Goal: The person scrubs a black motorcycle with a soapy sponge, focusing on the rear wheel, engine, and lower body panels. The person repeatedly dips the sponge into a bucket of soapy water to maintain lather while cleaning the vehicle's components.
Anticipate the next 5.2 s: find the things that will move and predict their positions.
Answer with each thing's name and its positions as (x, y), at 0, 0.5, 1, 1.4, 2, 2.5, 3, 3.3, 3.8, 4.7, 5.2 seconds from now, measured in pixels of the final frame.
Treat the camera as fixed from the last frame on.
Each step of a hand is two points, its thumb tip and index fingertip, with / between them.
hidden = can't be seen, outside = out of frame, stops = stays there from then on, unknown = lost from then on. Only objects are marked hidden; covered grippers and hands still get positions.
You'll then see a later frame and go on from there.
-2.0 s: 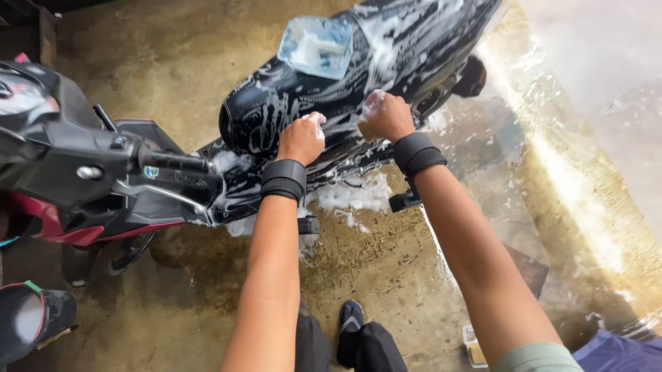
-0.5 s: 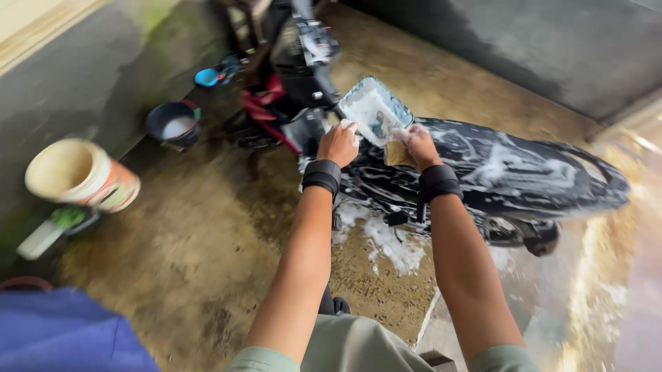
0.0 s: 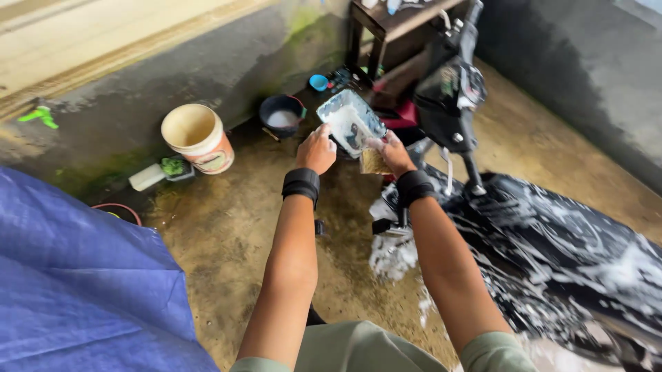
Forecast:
clear rectangular plastic tub: (351, 122) (272, 87) (285, 102) (307, 119) (313, 129) (310, 142) (303, 140) (306, 132) (306, 113) (308, 141) (305, 144)
yellow sponge: (373, 161) (279, 129) (256, 116) (273, 125) (289, 139) hidden hidden hidden hidden hidden hidden
left hand: (331, 140)/(329, 125) (275, 127)/(253, 107) (260, 116)/(255, 112) (275, 127)/(274, 123) (296, 139)/(292, 135) (294, 146)/(286, 138) stops
right hand: (366, 140)/(368, 130) (279, 106)/(294, 98) (290, 101)/(302, 97) (306, 119)/(320, 117) (312, 134)/(314, 124) (311, 147)/(317, 138) (309, 138)/(313, 136) (311, 133)/(317, 128) (307, 120)/(311, 111) (311, 146)/(315, 137) (312, 141)/(316, 139)

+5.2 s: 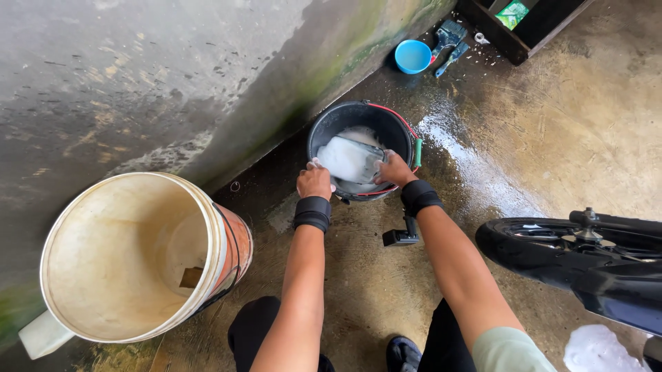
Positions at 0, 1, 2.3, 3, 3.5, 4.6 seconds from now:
clear rectangular plastic tub: (351, 160) (361, 138) (347, 169) (481, 255) outside outside
yellow sponge: hidden hidden (324, 181) (471, 261) outside outside
left hand: (332, 187)/(314, 167) (330, 189)/(311, 169) (333, 182)/(317, 173) (455, 216)/(411, 172) outside outside
right hand: (376, 162)/(382, 151) (371, 165)/(371, 139) (377, 181)/(376, 182) (513, 294)/(492, 285) outside outside

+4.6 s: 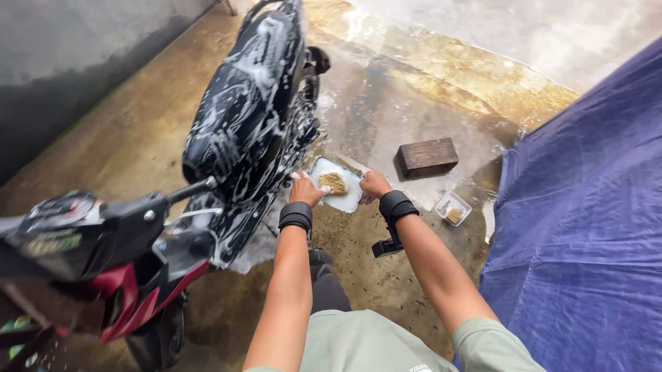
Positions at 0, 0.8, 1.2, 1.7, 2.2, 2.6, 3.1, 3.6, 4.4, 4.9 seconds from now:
clear rectangular plastic tub: (337, 185) (382, 95) (380, 54) (372, 23) outside outside outside outside (332, 91) (328, 114)
yellow sponge: (333, 184) (375, 96) (373, 57) (363, 29) (354, 6) outside outside (344, 0) (332, 100) (327, 121)
left hand: (330, 189)/(301, 174) (371, 100)/(346, 87) (369, 61)/(344, 54) (361, 29)/(335, 28) (351, 9)/(325, 12) (345, 1)/(322, 5) outside/(324, 2) (340, 10)/(338, 18) (329, 107)/(326, 111) (325, 126)/(323, 128)
right hand: (364, 182)/(361, 189) (408, 92)/(401, 97) (402, 48)/(394, 52) (392, 16)/(388, 25) outside outside outside outside (329, 84)/(334, 86) (325, 108)/(325, 107)

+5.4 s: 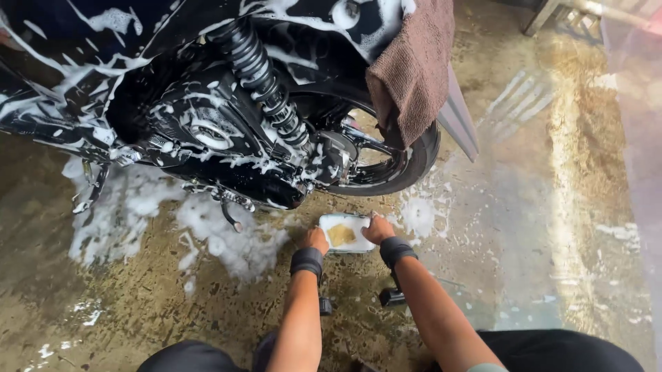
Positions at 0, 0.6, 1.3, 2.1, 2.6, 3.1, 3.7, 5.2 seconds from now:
clear rectangular plastic tub: (346, 234) (356, 246) stops
yellow sponge: (340, 235) (342, 246) (381, 205) (356, 212) (355, 210) (396, 186) (396, 199) (394, 198)
black motorcycle rear wheel: (370, 147) (370, 147) (370, 147) (370, 147) (370, 147) (376, 157) (384, 158) (386, 159)
left hand: (320, 239)/(319, 237) (326, 253)/(321, 236) (354, 226)/(351, 212) (349, 226)/(345, 214) (356, 225)/(341, 206) (378, 199)/(359, 186) (382, 187)/(394, 160) (374, 187)/(385, 165)
right hand: (363, 228)/(368, 216) (346, 254)/(348, 248) (381, 210)/(381, 199) (361, 217)/(357, 213) (357, 221)/(357, 213) (409, 192)/(410, 186) (392, 214)/(391, 197) (404, 215)/(385, 201)

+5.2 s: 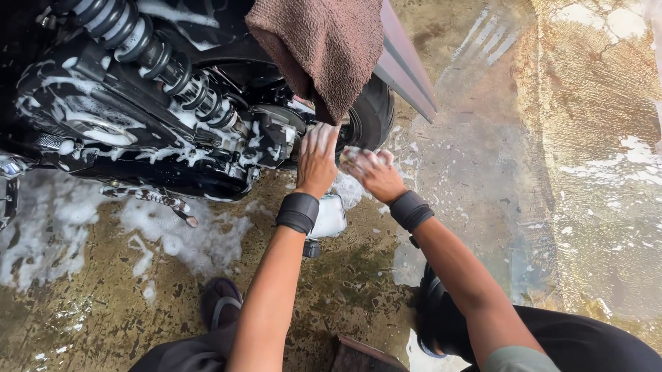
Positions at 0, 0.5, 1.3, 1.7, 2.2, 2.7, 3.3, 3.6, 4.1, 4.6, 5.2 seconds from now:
yellow sponge: (351, 159) (353, 148) (361, 137) (356, 153) (360, 130) (355, 163) (357, 143) (355, 152) (357, 118) (358, 152) (360, 151)
left hand: (327, 151)/(334, 125) (331, 156)/(338, 136) (330, 157)/(336, 138) (332, 159)/(333, 151) (322, 132)/(324, 114) (336, 158)/(340, 138) (323, 152)/(330, 133) (322, 140)/(322, 120) (327, 136)/(329, 120) (332, 160)/(337, 133) (323, 136)/(318, 114)
right hand: (364, 176)/(342, 164) (364, 164)/(340, 152) (367, 153)/(345, 146) (368, 168)/(345, 160) (370, 149)/(345, 139) (363, 182)/(348, 174) (365, 157)/(345, 148) (364, 167)/(353, 159) (363, 137)/(343, 124) (363, 168)/(356, 160) (370, 166)/(351, 157)

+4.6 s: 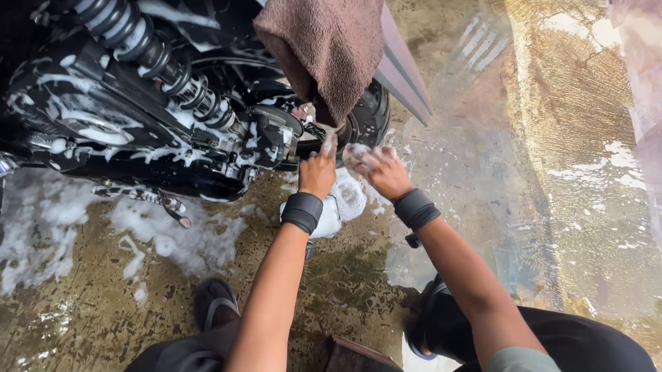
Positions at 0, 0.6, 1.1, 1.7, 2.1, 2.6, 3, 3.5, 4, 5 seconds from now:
yellow sponge: (355, 156) (356, 154) (364, 124) (354, 160) (352, 137) (306, 107) (302, 120) (302, 118) (305, 125) (306, 115)
black motorcycle rear wheel: (329, 124) (331, 122) (331, 118) (329, 124) (326, 119) (315, 126) (312, 120) stops
left hand: (327, 163)/(333, 136) (320, 139)/(315, 118) (327, 143)/(327, 122) (327, 168)/(334, 132) (325, 152)/(327, 135) (263, 113)/(256, 84) (269, 114)/(229, 72) (268, 107)/(218, 70) (258, 116)/(233, 64) (267, 117)/(250, 69)
right hand: (360, 172)/(353, 163) (366, 170)/(348, 161) (373, 146)/(351, 134) (363, 179)/(359, 173) (357, 158)/(342, 138) (327, 123)/(302, 93) (315, 142)/(295, 124) (310, 134)/(310, 112) (308, 140)/(309, 120) (311, 127)/(312, 113)

